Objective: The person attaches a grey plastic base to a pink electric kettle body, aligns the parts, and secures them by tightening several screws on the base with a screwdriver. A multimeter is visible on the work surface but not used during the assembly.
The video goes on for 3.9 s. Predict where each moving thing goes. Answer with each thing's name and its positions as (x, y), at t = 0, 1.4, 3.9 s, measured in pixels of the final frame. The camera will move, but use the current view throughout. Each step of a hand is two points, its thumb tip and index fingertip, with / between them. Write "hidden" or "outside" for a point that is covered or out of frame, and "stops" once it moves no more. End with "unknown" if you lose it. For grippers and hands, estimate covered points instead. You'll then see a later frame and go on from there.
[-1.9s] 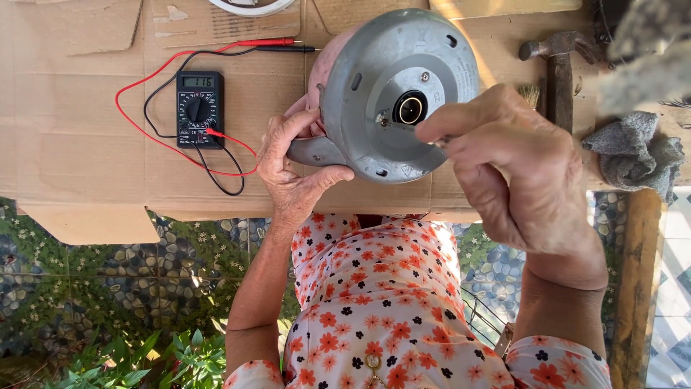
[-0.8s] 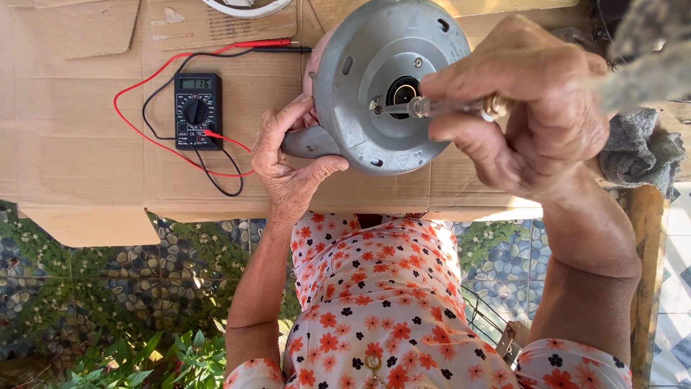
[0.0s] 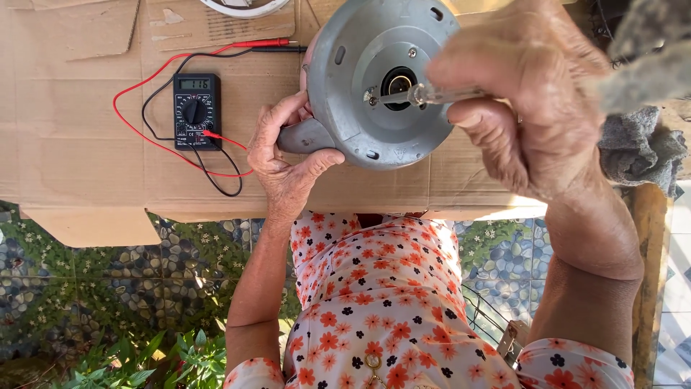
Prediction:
pink electric kettle with grey base: (373, 82) (368, 79) (365, 70)
clear-handled screwdriver: (432, 94) (409, 87) (409, 75)
left hand: (340, 155)/(301, 97) (335, 146)/(296, 90) (340, 131)/(295, 73)
right hand: (469, 109)/(440, 68) (452, 98)/(419, 68) (542, 78)/(594, 56)

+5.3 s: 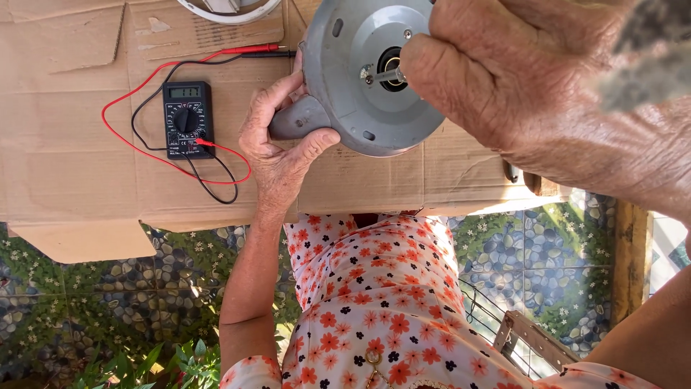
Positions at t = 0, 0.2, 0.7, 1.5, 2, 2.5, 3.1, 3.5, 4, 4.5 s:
pink electric kettle with grey base: (363, 71) (359, 70) (345, 67) (349, 61) (356, 64) (359, 60) (361, 59) (360, 59) (360, 59) (365, 62)
clear-handled screwdriver: (399, 73) (400, 69) (379, 65) (386, 59) (388, 67) (402, 57) (402, 54) (399, 55) (396, 57) (409, 60)
left hand: (336, 131)/(298, 74) (328, 127)/(291, 74) (327, 128)/(280, 64) (340, 110)/(284, 51) (346, 117)/(297, 59) (349, 111)/(298, 53) (351, 111)/(299, 50) (352, 110)/(299, 49) (356, 109)/(299, 50) (359, 116)/(302, 56)
right hand: (429, 43)/(432, 47) (412, 40)/(451, 45) (428, 16)/(433, 42) (439, 17)/(440, 52) (441, 18)/(457, 68) (410, 26)/(459, 40) (449, 12)/(445, 23) (443, 2)/(468, 49) (460, 5)/(459, 35) (405, 70)/(453, 13)

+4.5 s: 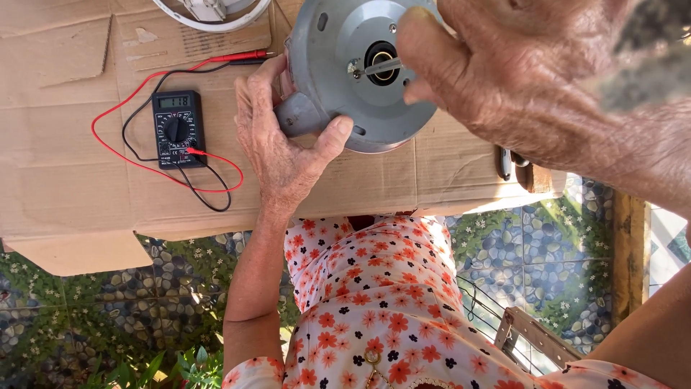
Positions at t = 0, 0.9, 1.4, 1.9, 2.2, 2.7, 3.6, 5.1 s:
pink electric kettle with grey base: (352, 67) (343, 74) (358, 78) (357, 82) (351, 81) (357, 83) (351, 85) (351, 84)
clear-handled screwdriver: (395, 64) (383, 79) (397, 81) (389, 85) (378, 84) (390, 88) (379, 88) (388, 85)
left hand: (348, 121)/(289, 62) (326, 133)/(274, 78) (348, 139)/(292, 68) (358, 137)/(301, 74) (350, 135)/(296, 68) stops
right hand: (391, 74)/(436, 16) (453, 29)/(445, 64) (456, 26)/(474, 89) (425, 32)/(454, 82) (457, 22)/(449, 79) (384, 65)/(460, 87) (433, 33)/(448, 88) (450, 52)/(441, 59)

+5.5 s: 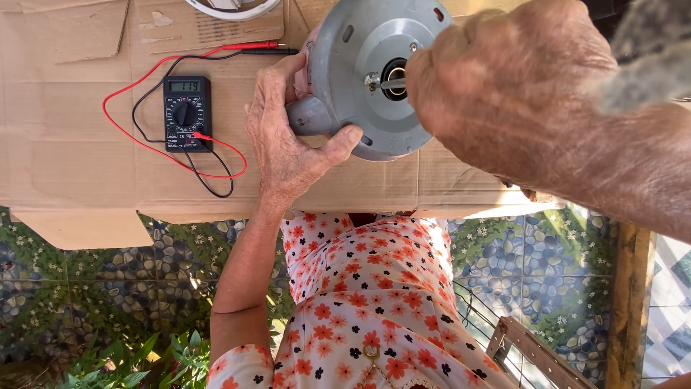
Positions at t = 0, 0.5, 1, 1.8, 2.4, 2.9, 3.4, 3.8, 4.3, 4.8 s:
pink electric kettle with grey base: (365, 78) (359, 80) (358, 87) (354, 84) (372, 89) (388, 87) (352, 62) (301, 60) (334, 58) (376, 65)
clear-handled screwdriver: (401, 83) (384, 84) (382, 100) (395, 107) (426, 110) (474, 103) hidden hidden hidden hidden
left hand: (355, 129)/(307, 61) (352, 129)/(306, 62) (347, 139)/(303, 72) (325, 144)/(283, 82) (356, 148)/(306, 79) (376, 155)/(309, 114) (430, 146)/(354, 97) (391, 98)/(390, 36) (425, 65)/(422, 54) (440, 85)/(459, 105)
right hand: (486, 86)/(480, 90) (455, 49)/(466, 97) (454, 80)/(439, 94) (404, 113)/(410, 121) (455, 107)/(458, 110) (460, 112)/(457, 93) (450, 107)/(446, 111) (388, 122)/(395, 115) (412, 104)/(414, 99) (497, 98)/(495, 95)

